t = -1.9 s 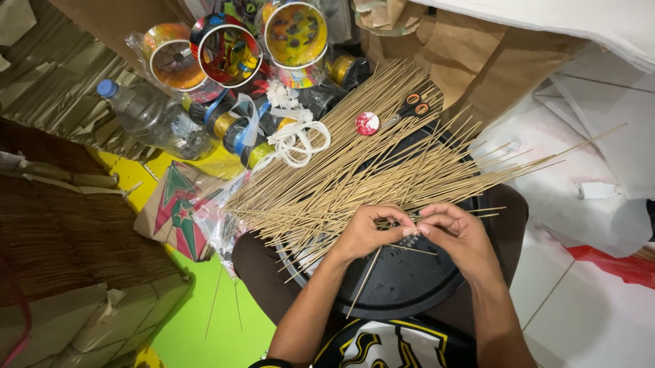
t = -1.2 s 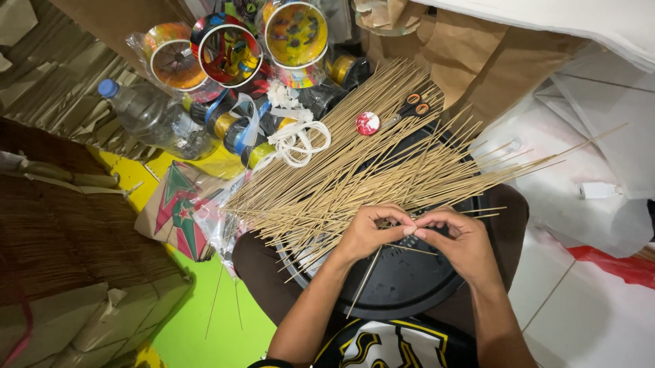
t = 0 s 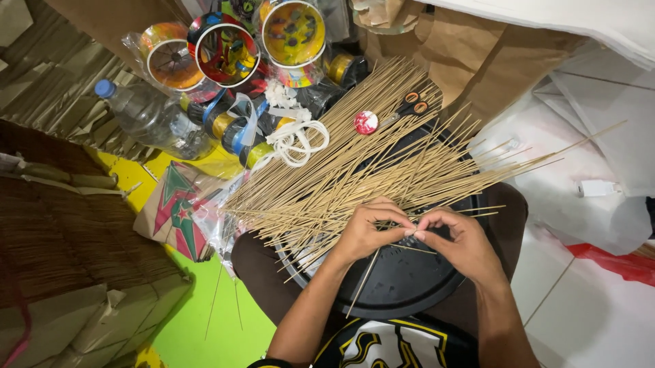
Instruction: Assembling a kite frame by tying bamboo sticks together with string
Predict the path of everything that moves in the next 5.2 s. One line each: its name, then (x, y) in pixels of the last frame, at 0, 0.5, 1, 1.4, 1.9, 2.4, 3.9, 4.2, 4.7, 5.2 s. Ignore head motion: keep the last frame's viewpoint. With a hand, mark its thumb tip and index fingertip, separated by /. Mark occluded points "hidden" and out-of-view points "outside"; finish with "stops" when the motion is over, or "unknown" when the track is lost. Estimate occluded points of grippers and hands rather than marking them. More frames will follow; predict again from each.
thin white string: (414, 231) (416, 228) (418, 229) (421, 229) (422, 229) (422, 228) (420, 223) (420, 223) (407, 219) (423, 210)
left hand: (412, 233)/(412, 228) (411, 230)/(412, 224) (416, 238)/(416, 233) (416, 239)/(415, 235) (415, 239)/(413, 236) (414, 239)/(413, 239) (416, 234)/(419, 236) (416, 235)/(421, 238) (407, 217)/(406, 210) (363, 232)/(363, 227)
right hand: (418, 239)/(420, 233) (416, 233)/(417, 232) (417, 228)/(419, 230) (419, 227)/(422, 229) (420, 224)/(423, 224) (423, 219)/(427, 217) (416, 218)/(427, 197) (419, 209)/(433, 199) (410, 231)/(407, 224) (462, 206)/(459, 201)

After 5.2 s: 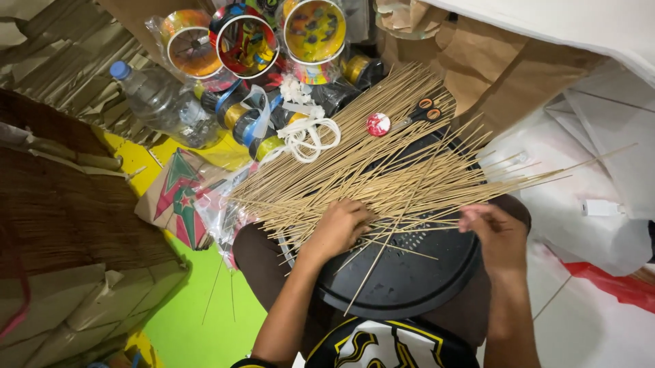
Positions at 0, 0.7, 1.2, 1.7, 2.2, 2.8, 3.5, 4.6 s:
cross-shaped bamboo kite frame: (302, 205) (295, 204) (295, 201) (293, 197) (292, 198) (241, 195) (256, 182) (341, 181)
thin white string: (430, 214) (482, 205) (443, 205) (406, 205) (432, 203) (475, 203) (488, 187) (418, 166)
left hand: (368, 231)/(369, 226) (357, 212)/(362, 205) (369, 204)/(374, 200) (359, 202)/(365, 199) (353, 203)/(360, 194) (319, 213)/(330, 202) (324, 223)/(335, 211) (364, 261)/(359, 257)
right hand: (468, 213)/(465, 208) (531, 202)/(527, 196) (413, 236)/(422, 168) (434, 213)/(427, 205) (466, 210)/(459, 205) (514, 204)/(503, 202) (524, 183)/(522, 184) (454, 101)/(454, 103)

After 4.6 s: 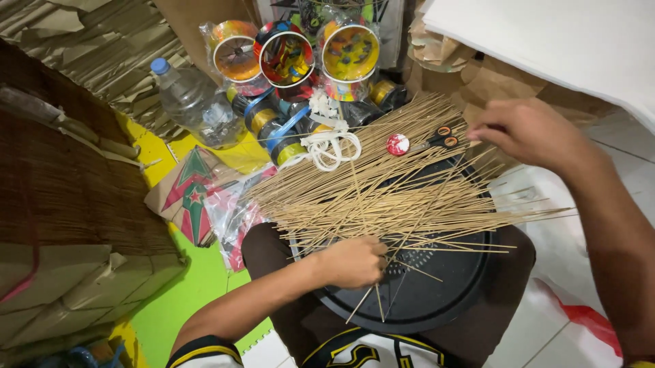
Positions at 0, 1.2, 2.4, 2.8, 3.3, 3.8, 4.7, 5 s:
cross-shaped bamboo kite frame: (358, 194) (389, 192) (383, 189) (382, 188) (396, 187) (391, 185) stops
thin white string: (435, 189) (401, 232) (394, 242) (397, 246) (385, 256) stops
left hand: (372, 274)/(367, 270) (382, 295)/(385, 289) (384, 194)/(387, 191) (383, 197)/(387, 198) (391, 208)/(399, 207) (390, 203)/(396, 204) stops
right hand: (475, 134)/(475, 136) (408, 142)/(405, 147) (415, 140)/(410, 144) (427, 144)/(428, 153) (410, 155)/(406, 153) (410, 152)/(410, 152) (413, 169)/(412, 167) (410, 167)/(412, 165)

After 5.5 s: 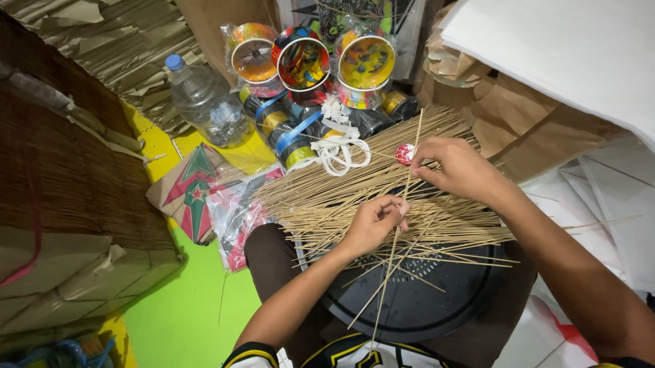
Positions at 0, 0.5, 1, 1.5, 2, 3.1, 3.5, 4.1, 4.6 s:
cross-shaped bamboo kite frame: (407, 187) (408, 187) (407, 188) (407, 188) (408, 188) (394, 185) (372, 181) (358, 183) (352, 193)
thin white string: (394, 266) (395, 266) (396, 266) (396, 266) (397, 266) (397, 265) (408, 263) (413, 265) (415, 267)
left hand: (404, 211)/(410, 207) (401, 210)/(408, 208) (402, 209)/(409, 207) (401, 209)/(408, 207) (400, 210)/(407, 206) (389, 202)/(395, 199) (373, 195)/(380, 193) (359, 197)/(368, 194) (352, 204)/(357, 208)
right hand: (418, 174)/(419, 174) (419, 173)/(420, 171) (419, 171)/(420, 168) (420, 171)/(420, 168) (419, 170)/(420, 166) (428, 166)/(425, 156) (455, 167)/(461, 137) (467, 176)/(475, 153) (458, 184)/(462, 168)

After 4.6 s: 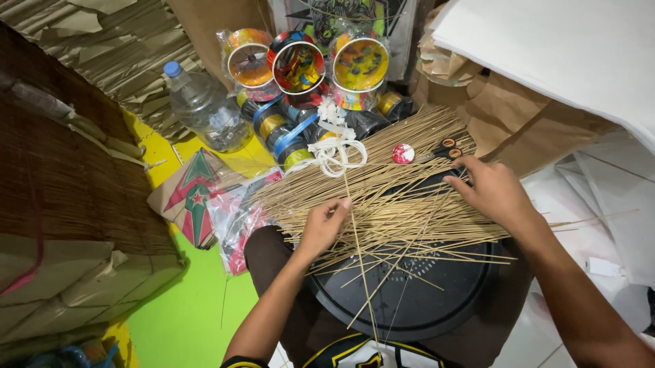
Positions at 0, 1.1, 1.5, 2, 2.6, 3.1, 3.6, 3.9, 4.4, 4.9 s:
cross-shaped bamboo kite frame: (348, 194) (337, 202) (332, 202) (331, 203) (324, 203) stops
left hand: (348, 205)/(353, 209) (434, 175)/(430, 172) (435, 172)/(448, 171) (431, 176)/(445, 178) (434, 179)/(450, 181) (433, 181)/(448, 183) stops
right hand: (452, 183)/(456, 167) (460, 183)/(460, 173) (462, 186)/(462, 173) (465, 188)/(464, 178) (466, 188)/(466, 177) (466, 189)/(462, 177) stops

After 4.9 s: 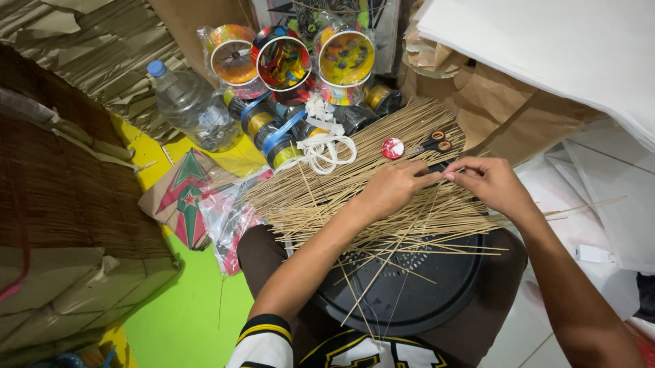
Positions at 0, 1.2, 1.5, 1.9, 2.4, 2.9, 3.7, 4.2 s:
left hand: (421, 180)/(438, 179) (418, 186)/(434, 185) (414, 184)/(430, 183) (412, 189)/(430, 186) (408, 183)/(427, 181) (415, 190)/(433, 188) (400, 187)/(422, 182) (403, 186)/(422, 182)
right hand: (452, 182)/(447, 175) (446, 185)/(441, 178) (443, 195)/(438, 189) (446, 188)/(441, 183) (439, 194)/(434, 187) (444, 183)/(440, 177) (431, 212)/(428, 208) (443, 192)/(448, 175)

